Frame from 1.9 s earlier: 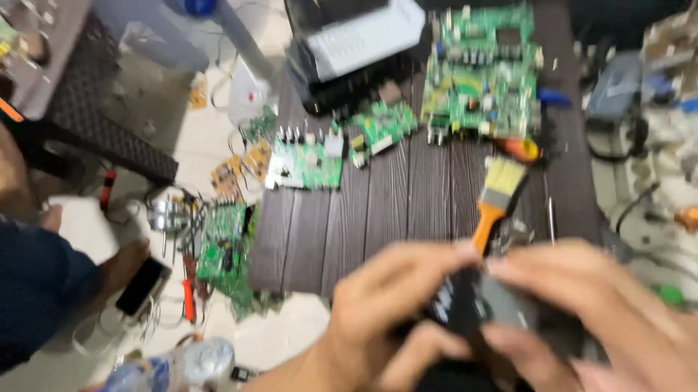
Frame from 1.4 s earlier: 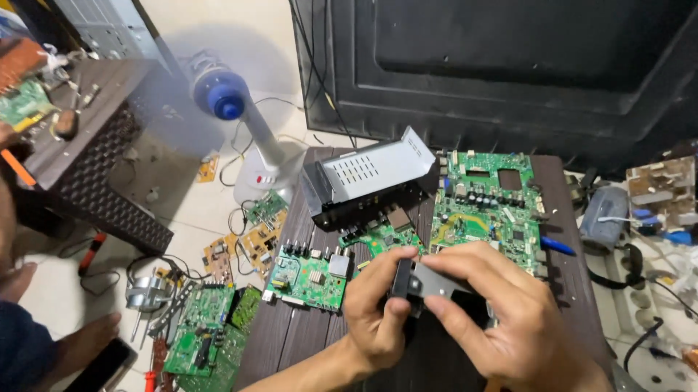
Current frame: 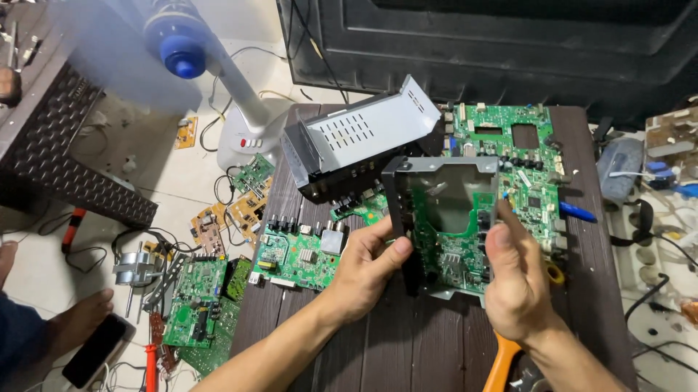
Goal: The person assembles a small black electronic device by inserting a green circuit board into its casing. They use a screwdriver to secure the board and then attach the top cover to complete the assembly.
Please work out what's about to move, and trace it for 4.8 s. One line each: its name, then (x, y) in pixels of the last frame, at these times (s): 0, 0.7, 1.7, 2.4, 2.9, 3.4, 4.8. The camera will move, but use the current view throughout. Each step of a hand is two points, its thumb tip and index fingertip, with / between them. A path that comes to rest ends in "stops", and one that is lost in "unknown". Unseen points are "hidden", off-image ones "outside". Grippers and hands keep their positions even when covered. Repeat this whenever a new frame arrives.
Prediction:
black device casing with green circuit board: (444, 229) (442, 258) (410, 295) (403, 294) (366, 371) (375, 388) (372, 370)
red-handled screwdriver: outside outside outside outside outside outside (483, 387)
left hand: (409, 241)/(429, 225) (404, 233)/(404, 229) (325, 224)/(405, 180) (331, 210)/(407, 200) (248, 341)/(316, 277) outside/(354, 365) outside/(407, 360)
right hand: (497, 231)/(459, 203) (492, 216)/(472, 196) (441, 252)/(431, 198) (459, 277)/(455, 203) outside/(465, 344) outside/(422, 341) (468, 373)/(455, 357)

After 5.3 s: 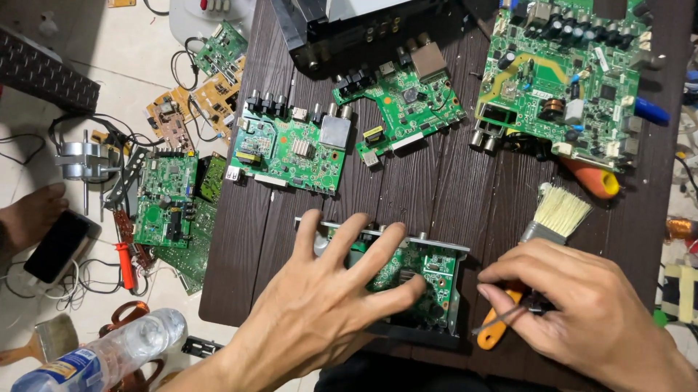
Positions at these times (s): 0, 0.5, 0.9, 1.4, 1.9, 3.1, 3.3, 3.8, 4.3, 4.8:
black device casing with green circuit board: (386, 285) (382, 285) (378, 282) (376, 279) (376, 279) (371, 275) (369, 275) (368, 273) (371, 277) (401, 220)
red-handled screwdriver: (515, 311) (482, 311) (469, 294) (454, 291) (470, 289) (482, 298) (486, 295) (481, 302) (522, 294) (569, 231)
left hand: (382, 306)/(417, 279) (382, 306)/(414, 280) (382, 306)/(406, 279) (379, 303)/(406, 278) (376, 302)/(402, 277) (373, 293)/(393, 277) (372, 292)/(392, 276) (374, 293)/(395, 277) (374, 303)/(398, 275) (409, 272)/(432, 216)
right hand: (483, 288)/(483, 281) (454, 294)/(455, 298) (468, 302)/(465, 299) (457, 296)/(458, 286) (459, 291)/(458, 281) (468, 295)/(465, 275) (477, 299)/(472, 281) (466, 294)/(463, 273) (482, 289)/(484, 243) (587, 249)/(571, 216)

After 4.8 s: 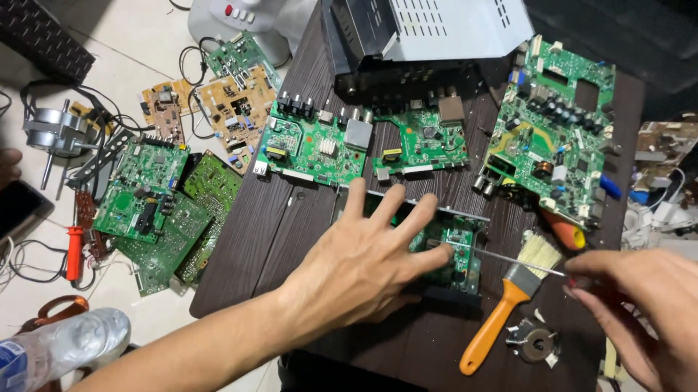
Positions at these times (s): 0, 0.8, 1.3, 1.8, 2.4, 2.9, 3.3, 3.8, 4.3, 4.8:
red-handled screwdriver: (558, 274) (519, 248) (516, 253) (512, 247) hidden hidden hidden (481, 250) (480, 246) (480, 242)
left hand: (411, 296)/(445, 246) (419, 276)/(446, 237) (417, 290)/(458, 240) (427, 293)/(462, 240) (428, 292)/(462, 241) (427, 292)/(461, 238) (413, 291)/(462, 237) (415, 289)/(458, 236) (417, 281)/(459, 234) (416, 281)/(459, 233)
right hand: (569, 292)/(558, 263) (540, 258)/(523, 234) (501, 267)/(546, 256) (539, 265)/(541, 251) (493, 258)/(541, 255) (507, 264)/(501, 255) (529, 282)/(520, 280) (521, 264)/(549, 272) (520, 272)/(514, 266) (523, 257)/(517, 272)

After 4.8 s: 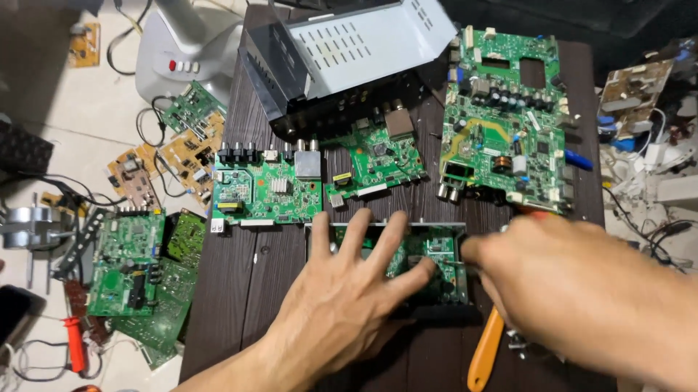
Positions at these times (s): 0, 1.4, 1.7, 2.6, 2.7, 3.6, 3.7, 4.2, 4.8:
black device casing with green circuit board: (393, 268) (458, 312) (429, 337) stops
black vented metal top cover with grey inside: (354, 46) (354, 46) (354, 46) (354, 46) (354, 51) (446, 263) (438, 261) (415, 265) (447, 231)
red-handled screwdriver: (456, 259) (582, 334) (585, 356) stops
left hand: (400, 316)/(428, 260) (414, 357)/(456, 218) (351, 377)/(331, 236) (354, 205)/(284, 71) (347, 126)/outside (344, 348)/outside (322, 326)/outside outside/(320, 261) (442, 365)/(530, 318)
right hand: (499, 272)/(499, 287) (588, 348)/(611, 318) (587, 369)/(623, 335) (475, 356)/(489, 240) (495, 353)/(507, 251) (686, 335)/(516, 261) (645, 346)/(526, 263) (662, 348)/(510, 274) outside

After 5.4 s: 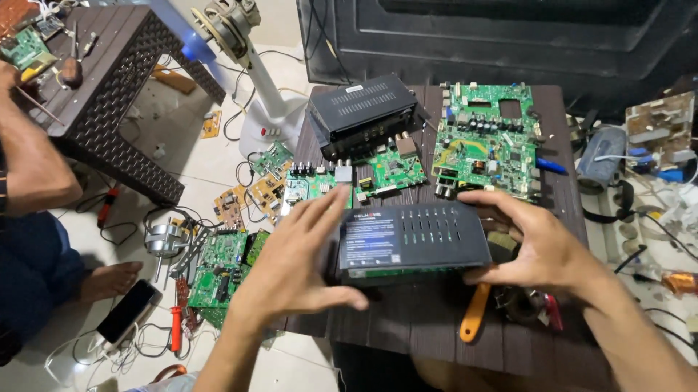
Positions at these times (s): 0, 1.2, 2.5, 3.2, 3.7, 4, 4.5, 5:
black device casing with green circuit board: (409, 273) (397, 257) (411, 267) (422, 283) (402, 277) (396, 281) (382, 279) (384, 274)
black vented metal top cover with grey inside: (412, 236) (403, 246) (442, 228) (447, 232) (437, 248) (437, 252) (407, 261) (382, 268)
left hand: (370, 306)/(350, 193) (334, 285)/(333, 220) (329, 276)/(307, 207) (368, 325)/(318, 241) (348, 312)/(300, 219) (338, 311)/(302, 220) (324, 302)/(313, 217) (334, 311)/(316, 230)
right hand: (474, 283)/(461, 198) (466, 287)/(448, 203) (496, 274)/(478, 194) (486, 282)/(468, 196) (478, 291)/(464, 221) (481, 290)/(466, 218) (461, 298)/(438, 222) (454, 283)/(426, 209)

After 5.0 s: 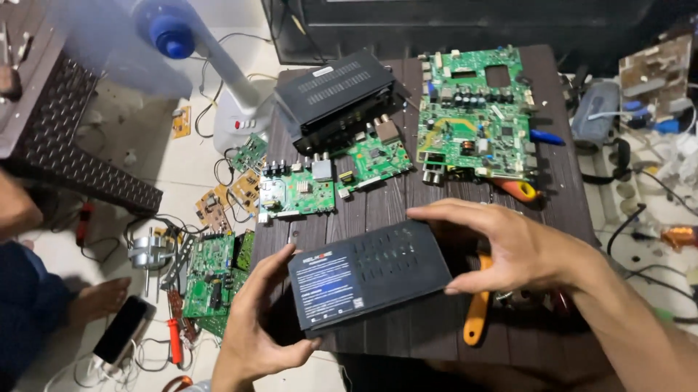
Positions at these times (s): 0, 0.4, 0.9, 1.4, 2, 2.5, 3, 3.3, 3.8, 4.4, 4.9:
black device casing with green circuit board: (369, 289) (371, 277) (382, 274) (388, 272) (389, 271) (391, 271) (396, 273) (398, 273) (401, 274) (428, 289) (430, 323)
black vented metal top cover with grey inside: (369, 274) (371, 267) (382, 261) (389, 262) (389, 262) (392, 261) (396, 262) (398, 264) (401, 264) (437, 285) (441, 322)
left hand: (318, 335)/(290, 244) (325, 326)/(301, 250) (391, 341)/(345, 225) (383, 316)/(370, 225) (385, 320)/(369, 229) (380, 320)/(367, 232) (384, 326)/(374, 222) (390, 329)/(388, 218) (415, 319)/(386, 217) (435, 334)/(396, 235) (441, 359)/(391, 262)
right hand: (446, 290)/(408, 210) (446, 275)/(406, 207) (449, 277)/(410, 195) (454, 288)/(413, 209) (454, 282)/(414, 207) (457, 282)/(418, 208) (454, 283)/(419, 210) (456, 281)/(418, 209) (463, 313)/(414, 210) (480, 341)/(452, 217) (485, 365)/(450, 259)

